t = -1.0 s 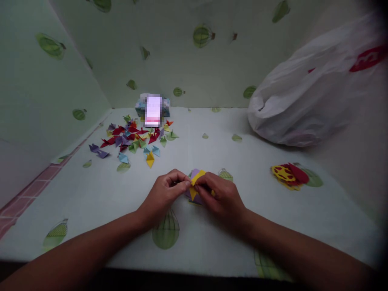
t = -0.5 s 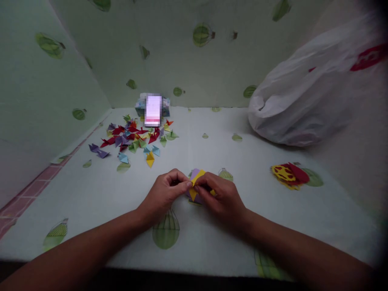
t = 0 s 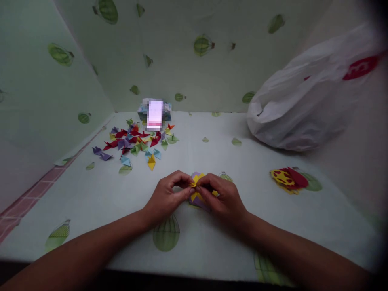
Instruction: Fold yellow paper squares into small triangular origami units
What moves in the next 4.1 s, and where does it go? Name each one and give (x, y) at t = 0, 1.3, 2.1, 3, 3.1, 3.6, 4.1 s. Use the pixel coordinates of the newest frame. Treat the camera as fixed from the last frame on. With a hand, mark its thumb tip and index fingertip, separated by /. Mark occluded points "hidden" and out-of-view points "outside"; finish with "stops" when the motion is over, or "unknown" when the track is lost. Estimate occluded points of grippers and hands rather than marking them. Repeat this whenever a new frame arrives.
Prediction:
folded yellow origami unit: (195, 190) (168, 150) stops
yellow paper square: (200, 179) (200, 179) (200, 179) (199, 189) stops
left hand: (194, 189)/(194, 186) (165, 151)/(165, 151) (165, 143)/(163, 138) (198, 194)/(200, 186) (198, 193)/(200, 187) (197, 194)/(200, 183) (196, 189)/(198, 184)
right hand: (199, 186)/(198, 190) (205, 176)/(202, 178) (217, 162)/(214, 166) (204, 185)/(206, 182) (204, 194)/(205, 185) (209, 193)/(206, 194) (210, 193)/(209, 194)

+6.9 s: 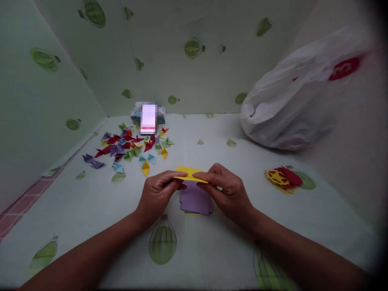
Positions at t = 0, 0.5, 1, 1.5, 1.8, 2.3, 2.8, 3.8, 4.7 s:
yellow paper square: (190, 175) (189, 176) (190, 180) (190, 181) (190, 182) (190, 183) (189, 182) (188, 187) (190, 194)
left hand: (182, 180)/(188, 176) (183, 181)/(186, 183) (184, 182)/(177, 189) (184, 182)/(174, 187) (184, 183)/(174, 188) (185, 183)/(174, 187) (182, 182)/(177, 166) (188, 183)/(185, 190) (193, 189)/(187, 197)
right hand: (202, 182)/(193, 177) (199, 182)/(201, 190) (199, 183)/(208, 192) (199, 184)/(210, 193) (199, 184)/(210, 193) (199, 184)/(210, 193) (198, 184)/(197, 177) (195, 185)/(198, 193) (197, 181)/(203, 191)

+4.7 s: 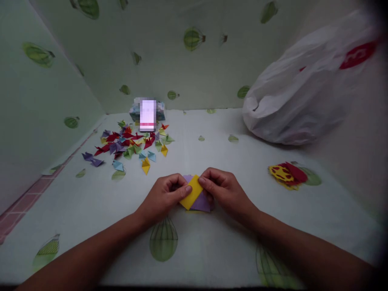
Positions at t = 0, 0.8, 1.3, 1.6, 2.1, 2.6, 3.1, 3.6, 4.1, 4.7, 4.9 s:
left hand: (194, 187)/(187, 194) (193, 187)/(185, 199) (189, 182)/(183, 188) (191, 182)/(183, 191) (193, 185)/(189, 186) (187, 183)/(187, 179) (184, 183)/(185, 184) (188, 184)/(187, 184) (187, 187)/(186, 185) (187, 183)/(187, 185) (189, 182)/(185, 179)
right hand: (197, 178)/(204, 188) (194, 185)/(199, 198) (199, 179)/(203, 188) (200, 179)/(204, 189) (194, 183)/(196, 183) (197, 184)/(196, 180) (200, 184)/(199, 186) (197, 187)/(198, 182) (200, 190)/(201, 188) (205, 193)/(199, 197) (202, 189)/(200, 192)

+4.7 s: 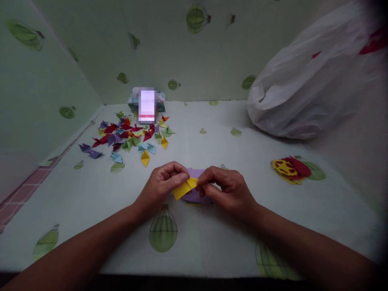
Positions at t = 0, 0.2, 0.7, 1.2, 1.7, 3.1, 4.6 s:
yellow paper square: (187, 187) (188, 185) (189, 189) (190, 186) (196, 183) (191, 186) (193, 182)
left hand: (188, 175)/(188, 177) (190, 175)/(186, 172) (191, 180)/(189, 175) (188, 177)/(193, 170) (195, 181)/(192, 187) (189, 176)/(186, 171) (191, 175)/(193, 174)
right hand: (206, 186)/(199, 190) (203, 182)/(201, 185) (194, 182)/(200, 194) (198, 178)/(206, 187) (195, 179)/(199, 182) (199, 183)/(196, 183) (199, 177)/(196, 183)

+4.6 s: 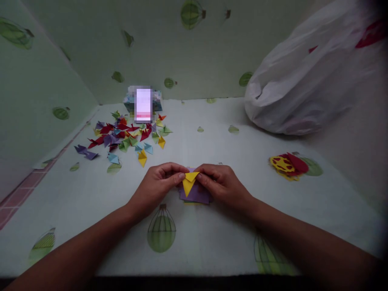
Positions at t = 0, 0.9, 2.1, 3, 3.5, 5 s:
yellow paper square: (190, 181) (189, 183) (189, 184) (189, 184) (189, 185) (191, 196)
left hand: (188, 174)/(190, 173) (187, 177)/(187, 176) (188, 177)/(186, 176) (187, 176)/(185, 173) (187, 176)/(185, 173) (194, 184)/(188, 194)
right hand: (197, 176)/(193, 182) (194, 178)/(195, 173) (197, 181)/(195, 178) (193, 172)/(202, 190) (194, 172)/(201, 193) (188, 182)/(200, 196)

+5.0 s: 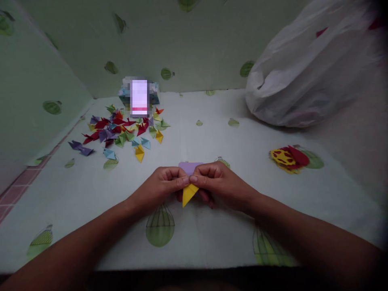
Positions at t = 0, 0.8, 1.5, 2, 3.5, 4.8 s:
yellow paper square: (189, 191) (191, 178) (188, 172) (187, 173) (190, 173) (193, 175)
left hand: (193, 179)/(187, 189) (191, 171)/(186, 180) (186, 167)/(183, 176) (186, 167)/(184, 178) (185, 167)/(183, 177) (186, 185)/(190, 184)
right hand: (186, 177)/(199, 191) (186, 176)/(192, 186) (189, 174)/(196, 181) (188, 175)/(192, 182) (190, 179)/(193, 183) (200, 180)/(200, 187)

